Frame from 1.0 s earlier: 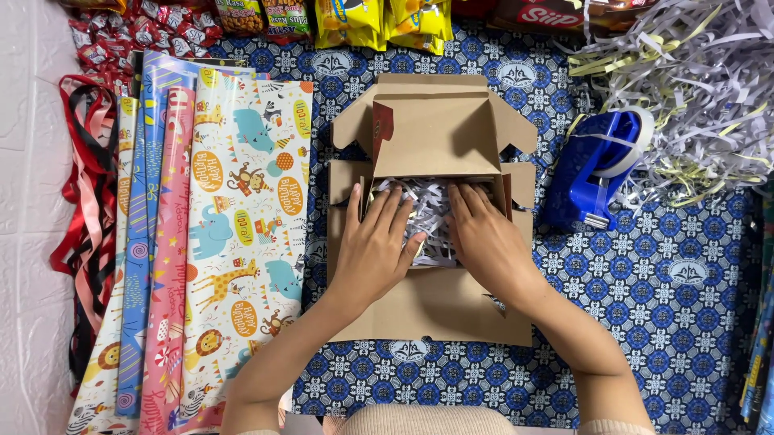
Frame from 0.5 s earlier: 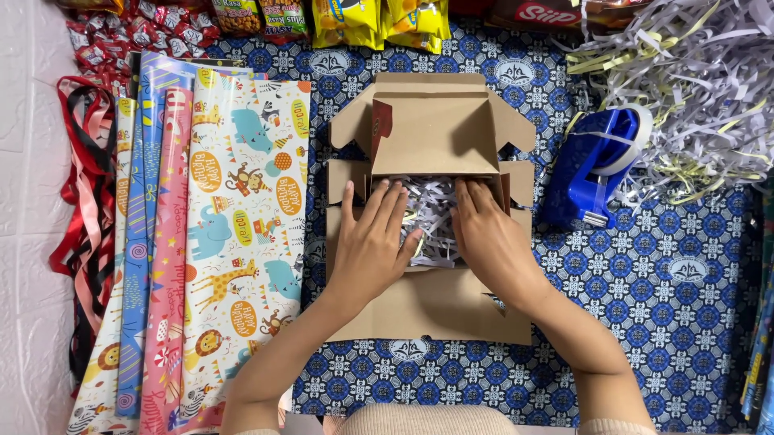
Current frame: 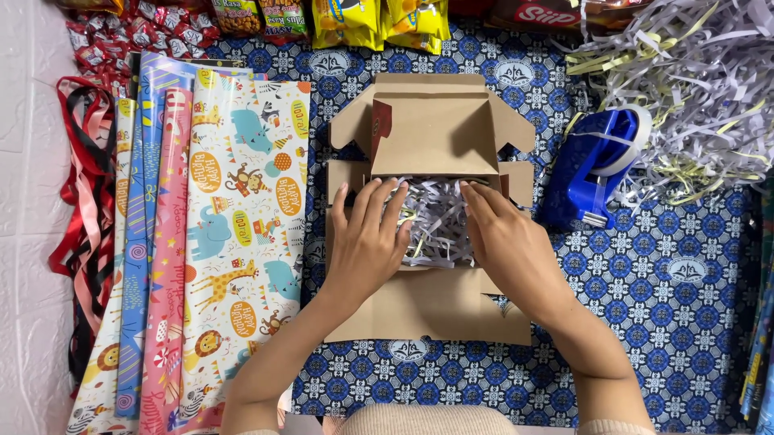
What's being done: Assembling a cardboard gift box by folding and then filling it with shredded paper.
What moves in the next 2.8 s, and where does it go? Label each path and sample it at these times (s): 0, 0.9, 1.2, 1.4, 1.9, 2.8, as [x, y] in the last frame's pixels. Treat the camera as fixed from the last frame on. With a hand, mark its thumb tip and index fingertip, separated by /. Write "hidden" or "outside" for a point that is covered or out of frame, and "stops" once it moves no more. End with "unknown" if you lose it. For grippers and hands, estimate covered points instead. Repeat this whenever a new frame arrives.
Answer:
left hand: [408, 222]/[406, 189] [375, 219]/[404, 196] [370, 222]/[394, 217] [386, 235]/[405, 230] [415, 256]/[421, 239] [385, 233]/[401, 215]
right hand: [474, 214]/[462, 188] [456, 250]/[433, 254] [453, 259]/[442, 266] [462, 252]/[451, 259] [458, 247]/[434, 236] [455, 213]/[448, 204]

